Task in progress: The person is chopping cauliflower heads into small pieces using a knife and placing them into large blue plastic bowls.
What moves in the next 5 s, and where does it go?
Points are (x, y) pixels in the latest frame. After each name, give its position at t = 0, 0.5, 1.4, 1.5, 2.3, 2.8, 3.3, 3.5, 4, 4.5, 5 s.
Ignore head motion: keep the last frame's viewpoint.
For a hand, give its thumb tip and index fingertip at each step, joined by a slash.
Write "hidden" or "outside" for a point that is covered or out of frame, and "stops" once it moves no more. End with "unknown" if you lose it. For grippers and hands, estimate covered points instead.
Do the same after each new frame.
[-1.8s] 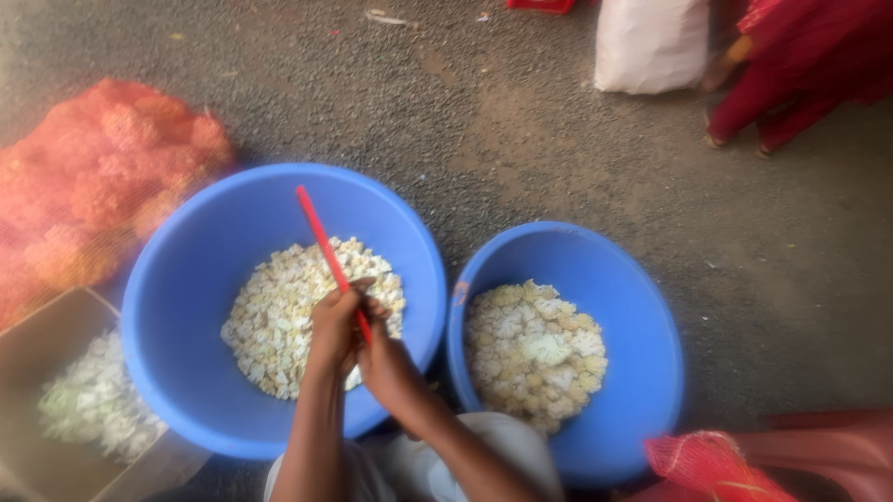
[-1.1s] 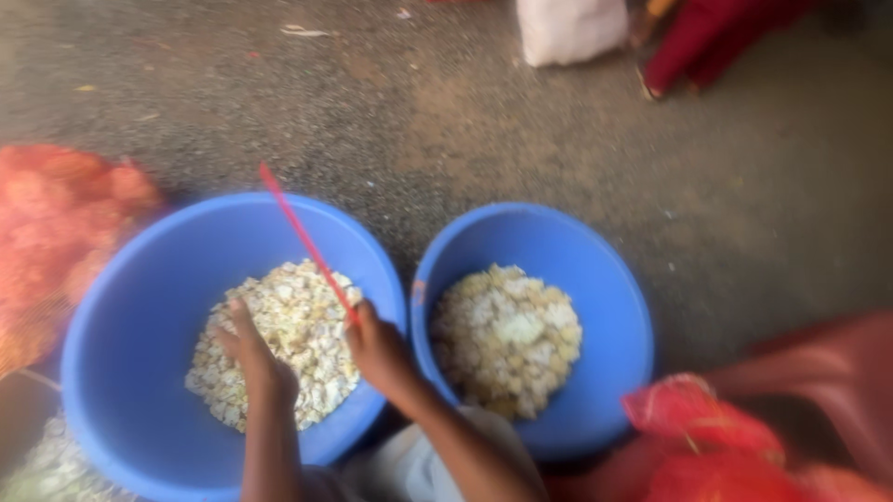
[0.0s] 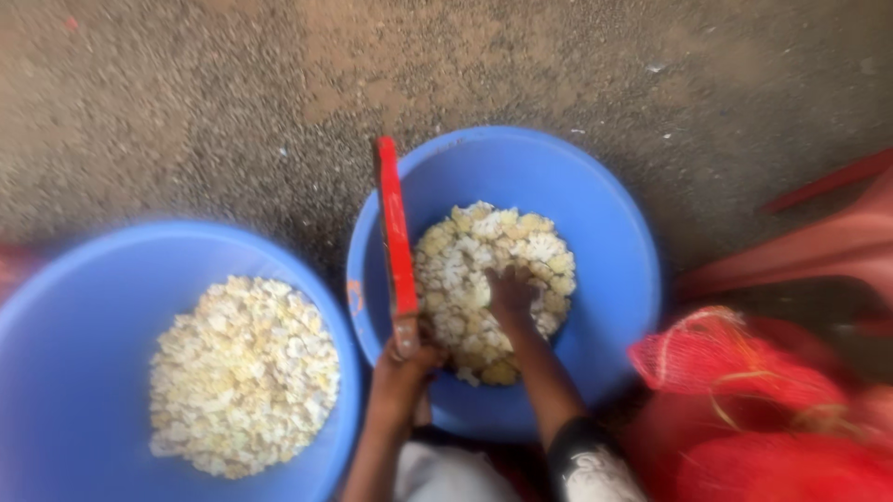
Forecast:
red-bladed knife with wooden handle: (400, 276) (311, 260) (229, 330) (247, 330) (182, 349) (163, 372) outside (59, 423) (142, 334) (198, 363) (222, 307)
cauliflower chunk: (487, 287) (374, 348) (276, 421) (277, 415) (203, 410) (212, 395) (217, 363) (206, 367) (213, 377) (226, 364) (242, 369)
left hand: (436, 355)/(432, 340) (354, 353)/(354, 314) (247, 405)/(263, 371) (233, 415)/(265, 371) (92, 412)/(219, 355) (104, 408)/(192, 372) (179, 363)/(209, 338) (137, 383)/(173, 340) (166, 356)/(222, 345) (190, 349)/(230, 348) (220, 366)/(230, 351)
right hand: (493, 303)/(491, 275) (371, 380)/(373, 318) (239, 380)/(234, 367) (249, 377)/(239, 360) (210, 417)/(244, 364) (238, 388)/(262, 418) outside (169, 498)/(158, 473) (257, 401)/(248, 343) (266, 381)/(253, 332) (267, 350)/(254, 323)

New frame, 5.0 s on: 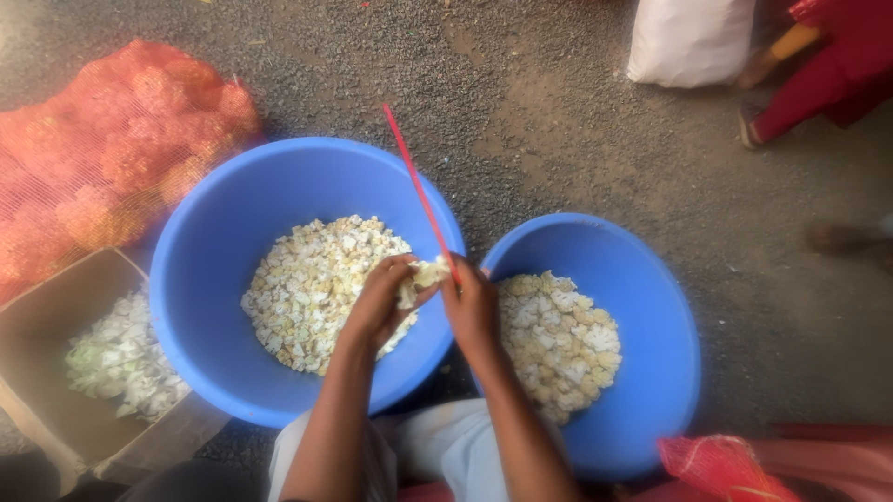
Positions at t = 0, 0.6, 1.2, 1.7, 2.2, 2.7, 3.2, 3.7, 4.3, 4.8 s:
red-bladed knife with wooden handle: (437, 230) (464, 244) (396, 231) (408, 255) (430, 250) (368, 239) (364, 245) (359, 241) (384, 240) (450, 247)
cauliflower chunk: (421, 278) (420, 278) (410, 278) (410, 278) (387, 292) (390, 279) (377, 280) (379, 282) (380, 283) hidden
left hand: (412, 267)/(416, 262) (412, 269)/(427, 255) (413, 260)/(419, 257) (410, 262)/(419, 267) (391, 282)/(384, 277) (365, 264)/(393, 282) (354, 256)/(394, 278) (362, 259)/(388, 290) (362, 268)/(385, 278) (380, 352)/(347, 345)
right hand: (445, 275)/(446, 252) (445, 278)/(447, 271) (421, 295)/(444, 251) (434, 289)/(441, 272) (424, 292)/(446, 267) (396, 303)/(407, 281) (390, 310)/(402, 271) (388, 301)/(398, 285) (401, 294)/(412, 264) (448, 283)/(459, 267)

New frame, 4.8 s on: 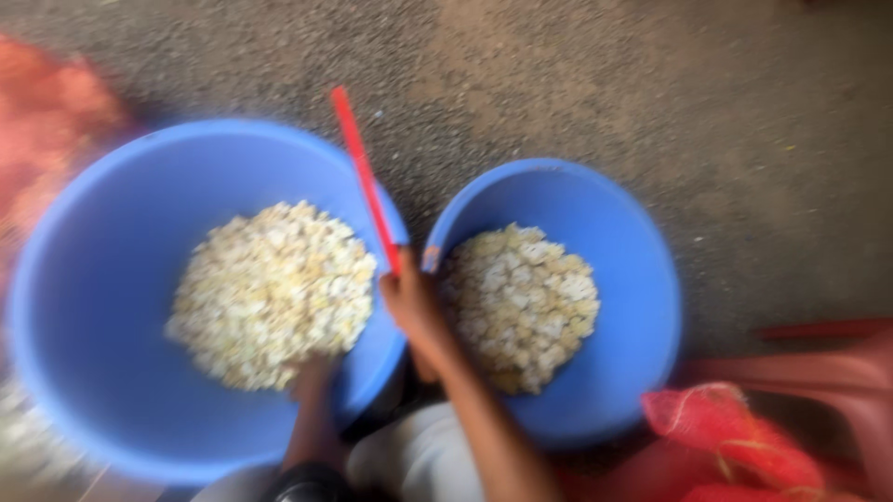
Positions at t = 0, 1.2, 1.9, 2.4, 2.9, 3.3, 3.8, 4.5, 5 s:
red-bladed knife with wooden handle: (382, 230) (348, 236) (365, 227) (347, 245) (329, 236) (306, 247) outside (335, 261) (272, 238)
cauliflower chunk: (315, 363) (327, 299) (328, 295) (294, 306) (326, 297) (301, 312) (256, 296) (301, 297) (311, 299)
left hand: (342, 343)/(306, 343) (314, 301)/(309, 278) (321, 282)/(310, 285) (267, 275)/(293, 262) (288, 255)/(348, 263) (258, 263)/(318, 262) (260, 280)/(278, 258) (277, 238)/(324, 255) (304, 257)/(321, 254)
right hand: (387, 272)/(398, 250) (331, 308)/(339, 268) (337, 294)/(368, 263) (334, 279)/(347, 275) (330, 286)/(344, 273) (334, 284)/(347, 281) outside (351, 312)/(365, 292) (339, 311)/(351, 277)

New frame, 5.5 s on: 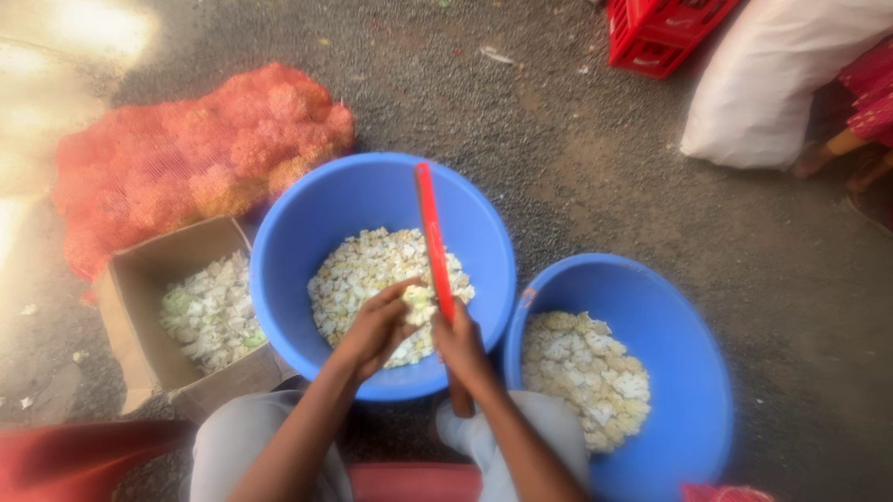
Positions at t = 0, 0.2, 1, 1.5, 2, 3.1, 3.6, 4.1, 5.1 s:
red-bladed knife with wooden handle: (441, 286) (446, 281) (452, 278) (418, 283) (416, 280) (442, 281) (433, 246) (419, 264) (458, 276)
cauliflower chunk: (420, 303) (418, 306) (423, 305) (416, 305) (423, 318) (443, 314) (451, 302) (436, 297) hidden
left hand: (410, 307)/(422, 280) (413, 316)/(429, 286) (426, 293)/(442, 311) (432, 299)/(440, 312) (425, 298)/(431, 315) (448, 291)/(467, 305) (436, 279)/(454, 290) (424, 274)/(439, 301) (393, 322)/(367, 310)
right hand: (433, 315)/(433, 306) (431, 305)/(431, 306) (449, 315)/(461, 291) (423, 331)/(444, 292) (439, 322)/(455, 287) (451, 325)/(454, 303) (445, 340)/(472, 303) (444, 319)/(458, 291) (445, 296)/(453, 293)

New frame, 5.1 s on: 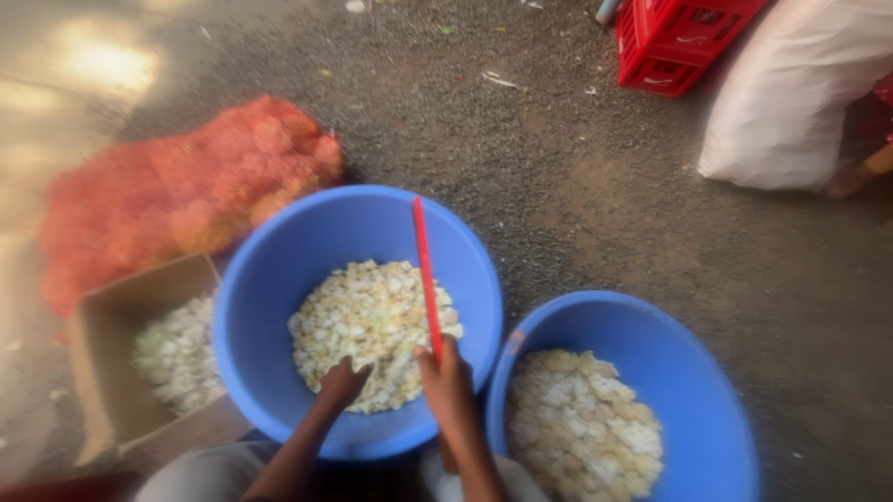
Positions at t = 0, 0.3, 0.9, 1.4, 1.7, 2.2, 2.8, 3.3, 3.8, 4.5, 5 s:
red-bladed knife with wooden handle: (434, 323) (446, 324) (470, 305) (459, 319) (461, 288) (441, 294) (427, 296) (423, 306) (444, 299) (479, 308) (404, 301)
cauliflower chunk with stem: hidden hidden (319, 378) (355, 337) (379, 338) (402, 323) (398, 328) (400, 322) (400, 327) (398, 332) (400, 339)
left hand: (377, 362)/(352, 348) (418, 363)/(387, 345) (352, 369)/(326, 357) (351, 319)/(354, 324) (347, 321)/(376, 327) (388, 301)/(408, 307) (394, 296)/(415, 312) (382, 288)/(407, 309) (375, 282)/(417, 298) (384, 289)/(410, 311) (405, 307)/(411, 336)
right hand: (418, 347)/(429, 342) (427, 341)/(440, 341) (443, 330)/(447, 327) (446, 332)/(448, 328) (445, 319)/(441, 320) (400, 348)/(431, 332) (390, 353)/(428, 337) (401, 338)/(425, 340) (406, 346)/(447, 334) (456, 329)/(463, 326) (422, 363)/(440, 320)

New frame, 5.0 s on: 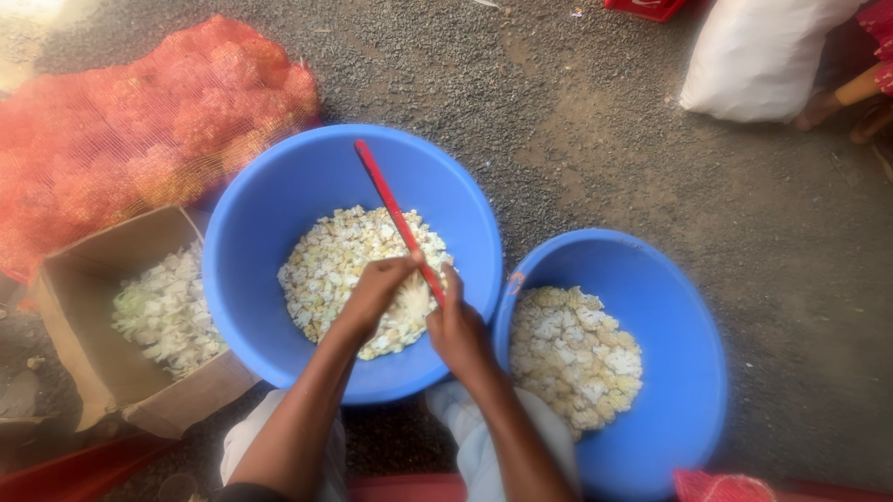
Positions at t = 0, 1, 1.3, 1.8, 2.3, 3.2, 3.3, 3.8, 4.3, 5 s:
red-bladed knife with wooden handle: (414, 251) (437, 258) (458, 275) (453, 273) (453, 257) (467, 250) (473, 264) (510, 268) (482, 260) (450, 248)
cauliflower chunk with stem: (413, 290) (409, 278) (420, 268) (427, 276) (427, 281) (436, 305) (433, 305) (328, 263) (314, 251) (419, 269)
left hand: (419, 256)/(422, 286) (393, 241)/(418, 254) (394, 247)/(415, 246) (400, 244)/(434, 268) (408, 249)/(441, 267) (455, 287)/(455, 283) (441, 285)/(446, 291) (309, 234)/(319, 235) (284, 234)/(305, 222) (398, 234)/(432, 244)
right hand: (437, 313)/(453, 269) (436, 293)/(434, 297) (443, 309)/(448, 281) (433, 310)/(460, 274) (433, 305)/(460, 266) (454, 294)/(462, 266) (457, 295)/(454, 278) (509, 281)/(481, 259) (475, 280)/(468, 279) (445, 303)/(452, 283)

